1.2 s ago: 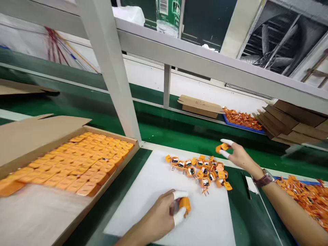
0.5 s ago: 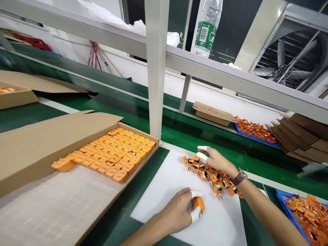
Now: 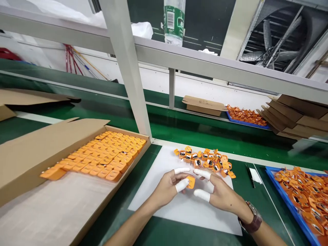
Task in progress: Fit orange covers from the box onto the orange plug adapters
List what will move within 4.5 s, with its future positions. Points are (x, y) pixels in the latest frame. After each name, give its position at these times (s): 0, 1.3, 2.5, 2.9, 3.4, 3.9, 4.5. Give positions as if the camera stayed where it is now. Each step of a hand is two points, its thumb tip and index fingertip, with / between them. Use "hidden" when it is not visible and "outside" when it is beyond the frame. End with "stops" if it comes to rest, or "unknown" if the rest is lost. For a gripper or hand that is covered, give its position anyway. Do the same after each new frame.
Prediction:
orange plug adapter: (191, 182) (181, 190) (191, 191) stops
left hand: (191, 181)/(191, 172) (180, 197)/(182, 183) (190, 197)/(192, 188) (189, 198)/(191, 185) (190, 196)/(192, 188) (190, 196)/(193, 187) (190, 191)/(192, 185)
right hand: (197, 193)/(193, 170) (194, 199)/(189, 186) (191, 197)/(188, 186) (193, 196)/(189, 186) (194, 196)/(189, 185) (191, 197)/(189, 187) (196, 193)/(190, 183)

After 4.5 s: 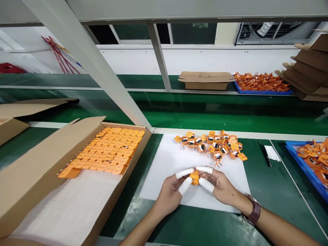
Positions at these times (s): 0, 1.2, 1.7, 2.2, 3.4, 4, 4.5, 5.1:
orange plug adapter: (195, 178) (82, 169) (72, 172) (65, 176) hidden hidden hidden hidden
orange plug adapter: (184, 140) (184, 140) (184, 140) (184, 140) (189, 161) (201, 175) (196, 169) (197, 173)
left hand: (193, 181)/(196, 172) (87, 176)/(79, 162) (75, 178)/(75, 168) (67, 171)/(52, 161) (188, 164)/(193, 152) (201, 180)/(202, 166) (197, 172)/(201, 163) (201, 171)/(199, 165)
right hand: (200, 182)/(194, 171) (201, 183)/(197, 171) (205, 189)/(195, 175) (201, 186)/(195, 175) (201, 181)/(194, 173) (207, 175)/(200, 166) (209, 177)/(204, 173) (211, 181)/(202, 174)

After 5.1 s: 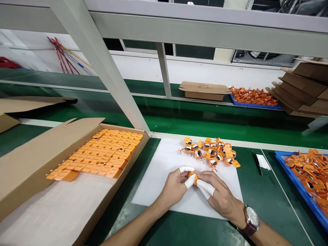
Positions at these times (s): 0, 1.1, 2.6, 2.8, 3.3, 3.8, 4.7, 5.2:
orange plug adapter: (193, 178) (197, 179) (198, 179) (197, 179) (190, 173) (181, 167) (68, 177) hidden
left hand: (196, 176)/(195, 171) (199, 187)/(202, 176) (199, 184)/(203, 175) (201, 185)/(203, 176) (196, 183)/(195, 167) (184, 173)/(186, 159) (62, 185)/(72, 172) (67, 195)/(69, 192)
right hand: (206, 187)/(198, 178) (196, 185)/(193, 175) (199, 183)/(196, 171) (200, 183)/(196, 170) (202, 179)/(197, 169) (202, 187)/(197, 177) (210, 192)/(197, 176) (209, 190)/(198, 176)

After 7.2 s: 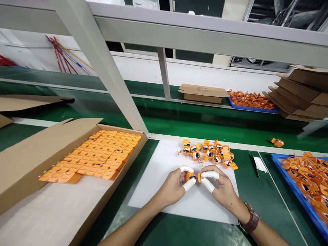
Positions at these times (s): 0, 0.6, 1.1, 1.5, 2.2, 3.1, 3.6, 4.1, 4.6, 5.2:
orange plug adapter: (192, 177) (196, 180) (195, 178) (196, 178) (196, 178) (198, 181) (196, 182) (197, 181) (190, 180) (187, 181)
orange plug adapter: (278, 143) (278, 143) (278, 143) (278, 143) (278, 143) (278, 143) (231, 136) (211, 169) stops
left hand: (195, 180)/(194, 175) (194, 182)/(200, 179) (198, 181)/(196, 175) (197, 177)/(196, 172) (200, 184)/(198, 176) (200, 182)/(200, 177) (199, 185)/(201, 178) (199, 187)/(198, 176) (189, 179)/(192, 177) (190, 190)/(191, 175)
right hand: (205, 179)/(201, 178) (204, 183)/(200, 178) (205, 181)/(202, 174) (203, 183)/(199, 175) (200, 182)/(196, 174) (205, 184)/(198, 174) (230, 138)/(230, 133) (219, 173)/(207, 167) (201, 192)/(192, 189) (199, 197)/(193, 197)

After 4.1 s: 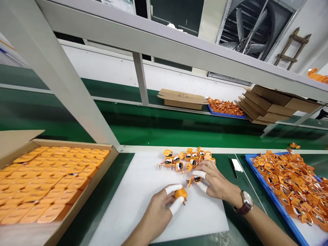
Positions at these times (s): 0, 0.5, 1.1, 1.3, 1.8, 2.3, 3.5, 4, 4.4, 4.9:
orange plug adapter: (181, 195) (174, 196) (171, 197) (167, 199) outside outside hidden hidden hidden hidden
orange plug adapter: (168, 161) (168, 161) (168, 161) (168, 161) (168, 161) (168, 161) (165, 164) (159, 179) (161, 186) (176, 192)
left hand: (184, 201)/(182, 188) (173, 195)/(175, 191) (174, 207)/(175, 190) (172, 209)/(172, 197) outside outside (163, 168)/(165, 160) (146, 182)/(150, 176) (160, 191)/(168, 178) (179, 198)/(184, 182)
right hand: (204, 181)/(191, 177) (187, 207)/(176, 207) (184, 213)/(177, 215) (185, 211)/(176, 214) (192, 208)/(177, 211) (185, 210)/(177, 210) (183, 213)/(179, 216) (184, 213)/(179, 215) unknown

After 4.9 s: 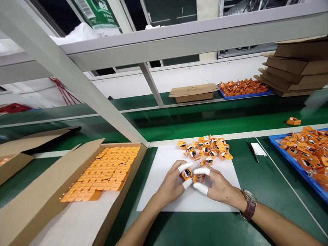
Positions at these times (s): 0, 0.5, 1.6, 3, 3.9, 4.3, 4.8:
orange plug adapter: (187, 174) (189, 176) (190, 172) (192, 173) (187, 172) (170, 169) (89, 199)
left hand: (191, 179)/(194, 166) (192, 180)/(196, 172) (192, 174)/(196, 165) (193, 179)/(196, 172) (188, 177)/(185, 166) (171, 177)/(171, 163) (89, 203)/(89, 195)
right hand: (196, 185)/(193, 175) (197, 181)/(190, 174) (197, 177)/(188, 170) (194, 178)/(193, 169) (197, 179)/(192, 171) (198, 182)/(194, 173) (207, 186)/(197, 174)

